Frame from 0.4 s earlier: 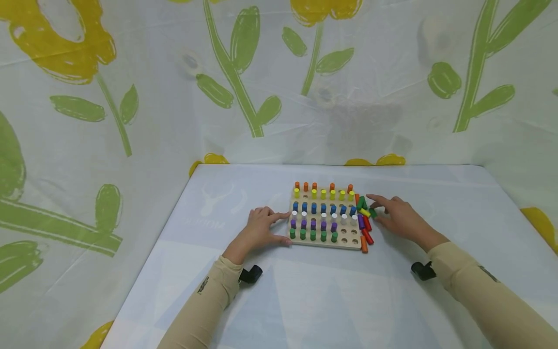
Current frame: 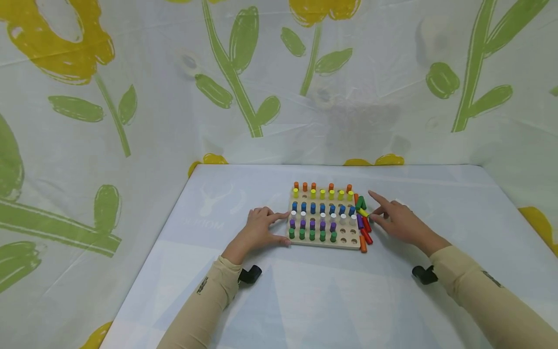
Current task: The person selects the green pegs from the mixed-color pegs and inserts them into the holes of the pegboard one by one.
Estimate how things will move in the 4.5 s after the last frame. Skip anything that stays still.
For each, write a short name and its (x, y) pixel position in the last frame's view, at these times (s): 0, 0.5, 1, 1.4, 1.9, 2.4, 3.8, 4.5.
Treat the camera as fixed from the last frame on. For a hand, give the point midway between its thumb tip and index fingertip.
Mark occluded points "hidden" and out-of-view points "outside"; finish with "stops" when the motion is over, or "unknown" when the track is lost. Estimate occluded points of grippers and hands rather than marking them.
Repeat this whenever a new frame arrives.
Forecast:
green peg: (371, 216) (371, 219) (373, 216) (374, 217) (374, 218) (370, 223) (347, 235) (344, 237)
right hand: (369, 207) (371, 208) (372, 218) (373, 219) (371, 221) (368, 224) (347, 237) (353, 234)

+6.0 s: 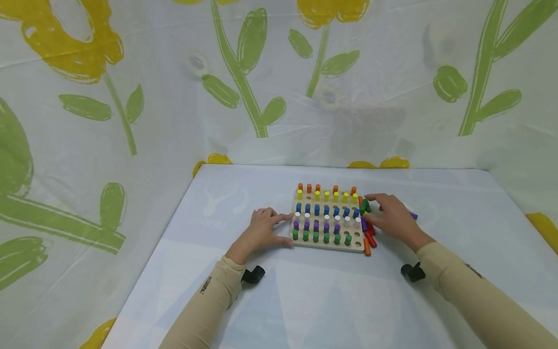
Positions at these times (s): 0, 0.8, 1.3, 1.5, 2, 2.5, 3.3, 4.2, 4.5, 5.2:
green peg: (364, 205) (372, 207) (376, 207) (377, 207) (377, 210) (375, 214) (376, 218) (361, 239) stops
right hand: (363, 208) (363, 209) (368, 209) (368, 209) (369, 213) (373, 217) (373, 222) (357, 239) stops

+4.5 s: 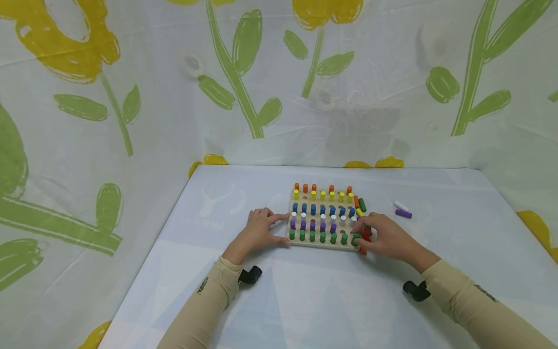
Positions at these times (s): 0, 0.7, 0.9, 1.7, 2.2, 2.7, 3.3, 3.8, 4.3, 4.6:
right hand: (354, 239) (356, 240) (361, 239) (372, 220) (368, 213) (365, 208) (360, 206) (364, 207) (366, 208) (368, 209)

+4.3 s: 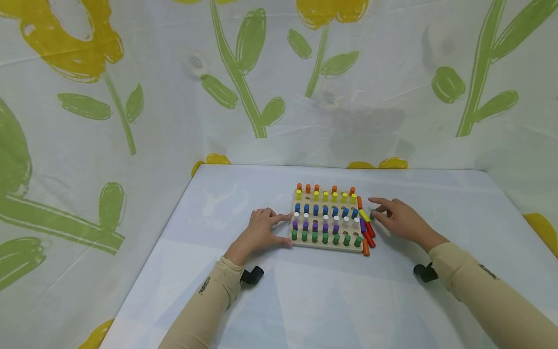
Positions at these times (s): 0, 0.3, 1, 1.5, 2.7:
green peg: (373, 213) (374, 213) (374, 214) (375, 216) (359, 230)
right hand: (370, 209) (371, 210) (373, 215) (374, 218) (358, 230)

